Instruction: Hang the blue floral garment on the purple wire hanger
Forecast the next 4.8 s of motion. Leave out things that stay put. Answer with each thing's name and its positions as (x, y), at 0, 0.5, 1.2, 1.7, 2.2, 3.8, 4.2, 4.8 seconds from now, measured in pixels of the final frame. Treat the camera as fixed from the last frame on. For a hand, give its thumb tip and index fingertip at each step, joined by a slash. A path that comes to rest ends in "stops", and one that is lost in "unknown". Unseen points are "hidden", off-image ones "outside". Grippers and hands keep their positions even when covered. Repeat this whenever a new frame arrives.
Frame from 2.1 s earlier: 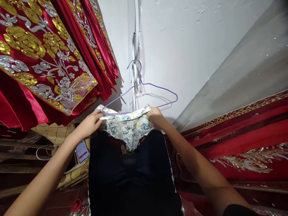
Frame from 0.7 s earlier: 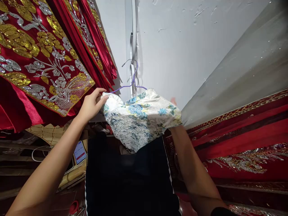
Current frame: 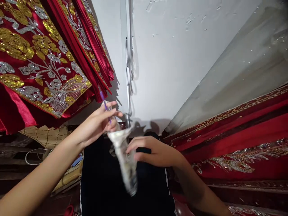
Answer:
blue floral garment: (125, 157) (113, 132) (132, 121) (128, 117) (130, 117) (125, 121) (117, 134) (127, 143)
purple wire hanger: (107, 111) (108, 106) (128, 96) stops
left hand: (118, 110)/(121, 104) (99, 93)/(97, 84) (129, 134)/(129, 138) (129, 135)/(131, 129) (119, 96)/(111, 87) (96, 102)/(99, 100) (91, 117)/(92, 115) (119, 122)/(125, 118)
right hand: (135, 156)/(132, 156) (140, 106)/(139, 113) (163, 104)/(162, 105) (129, 139)/(129, 139) (132, 132)/(132, 133) (151, 122)/(151, 123) (136, 125)/(135, 125) unknown

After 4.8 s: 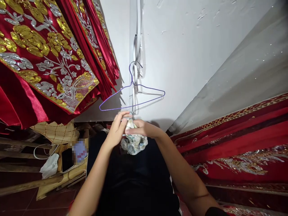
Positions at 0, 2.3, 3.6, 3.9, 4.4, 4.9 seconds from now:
blue floral garment: (134, 141) (137, 117) (127, 134) (143, 117) (137, 118) (135, 115)
purple wire hanger: (132, 94) (133, 90) (121, 113) (150, 89) (135, 92) (141, 88)
left hand: (127, 120)/(132, 116) (108, 102)/(107, 106) (114, 105)/(114, 97) (114, 110)/(110, 107) (131, 115)/(128, 118) (131, 128)/(133, 136)

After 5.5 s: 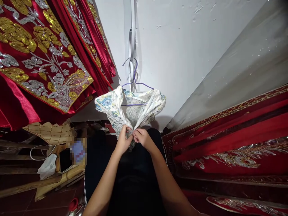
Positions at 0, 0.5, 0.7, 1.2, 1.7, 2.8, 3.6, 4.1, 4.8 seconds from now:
blue floral garment: (130, 112) (130, 113) (130, 114) (133, 116) (133, 111) (137, 140) (123, 126) (131, 127) (141, 121)
purple wire hanger: (134, 90) (134, 90) (134, 90) (134, 90) (134, 90) (134, 90) (134, 90) (139, 96) (138, 92)
left hand: (133, 134)/(131, 130) (137, 133)/(137, 134) (137, 127)/(136, 127) (132, 96)/(131, 96) (101, 114)/(99, 117) (132, 124)/(139, 122) (102, 121)/(101, 122) (108, 103)/(114, 94) (111, 99)/(116, 96)
right hand: (133, 132)/(134, 138) (143, 90)/(143, 95) (141, 94)/(139, 100) (134, 104)/(133, 110) (129, 123)/(129, 129) (130, 132)/(130, 131) (144, 110)/(143, 111) (147, 119)/(145, 121) (171, 110)/(168, 106)

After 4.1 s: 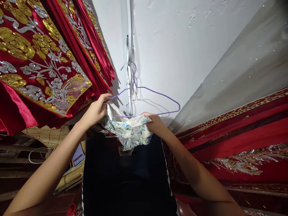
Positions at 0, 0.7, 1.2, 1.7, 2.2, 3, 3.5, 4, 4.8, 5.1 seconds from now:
blue floral garment: (129, 130) (139, 124) (139, 123) (137, 119) (144, 116) (100, 150) (126, 119) (132, 109) (130, 116) (127, 115)
purple wire hanger: (137, 99) (137, 95) (134, 96) (131, 92) (149, 80) (105, 128) (118, 92) (128, 81) (130, 97) (130, 97)
left hand: (106, 107)/(113, 97) (109, 103)/(114, 99) (104, 97)/(105, 94) (105, 100)/(105, 98) (101, 97)/(103, 95) (99, 133)/(95, 140) (99, 95)/(97, 90) (125, 124)/(129, 114) (133, 136)/(130, 138) (132, 137)/(133, 133)
right hand: (145, 122)/(143, 124) (170, 113)/(167, 109) (168, 111)/(171, 111) (171, 100)/(157, 106) (195, 105)/(190, 113) (140, 115)/(143, 122) (167, 84)/(163, 91) unknown

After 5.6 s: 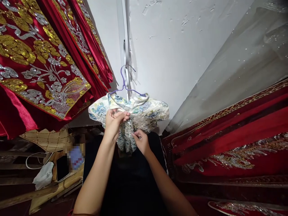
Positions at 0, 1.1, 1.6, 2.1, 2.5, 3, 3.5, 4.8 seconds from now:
blue floral garment: (129, 117) (129, 118) (138, 119) (133, 121) (117, 135) (133, 145) (133, 131) (120, 132)
purple wire hanger: (126, 93) (126, 93) (126, 93) (126, 93) (126, 93) (126, 93) (126, 93) (129, 101)
left hand: (129, 114)/(117, 113) (130, 117)/(123, 114) (121, 105)/(108, 96) (100, 104)/(103, 105) (97, 126)/(99, 123) (133, 140)/(136, 135) unknown
right hand: (133, 134)/(135, 137) (136, 102)/(134, 104) (192, 114)/(189, 119) (164, 124)/(165, 124) (138, 124)/(138, 120) (130, 125)/(124, 127) (145, 111)/(141, 109) (137, 123)/(133, 124)

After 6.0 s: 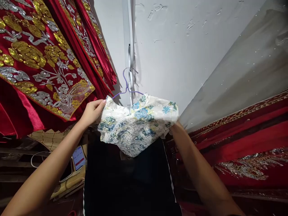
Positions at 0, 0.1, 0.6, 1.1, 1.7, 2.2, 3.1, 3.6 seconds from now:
blue floral garment: (135, 125) (134, 124) (128, 146) (99, 171) (127, 117) (128, 124) (135, 119) (131, 121)
purple wire hanger: (128, 96) (129, 96) (99, 111) (105, 140) (130, 89) (132, 97) stops
left hand: (106, 102)/(104, 109) (105, 102)/(104, 108) (108, 98)/(110, 105) (135, 126)/(141, 122) (113, 123)/(111, 120) (115, 137)/(117, 135) (135, 141)/(135, 143) (132, 121)/(130, 111)
right hand: (175, 99)/(163, 104) (178, 99)/(165, 102) (147, 135)/(134, 130) (126, 126)/(126, 114) (152, 110)/(156, 86) (145, 120)/(142, 125) (136, 127)/(135, 133) (138, 101)/(137, 108)

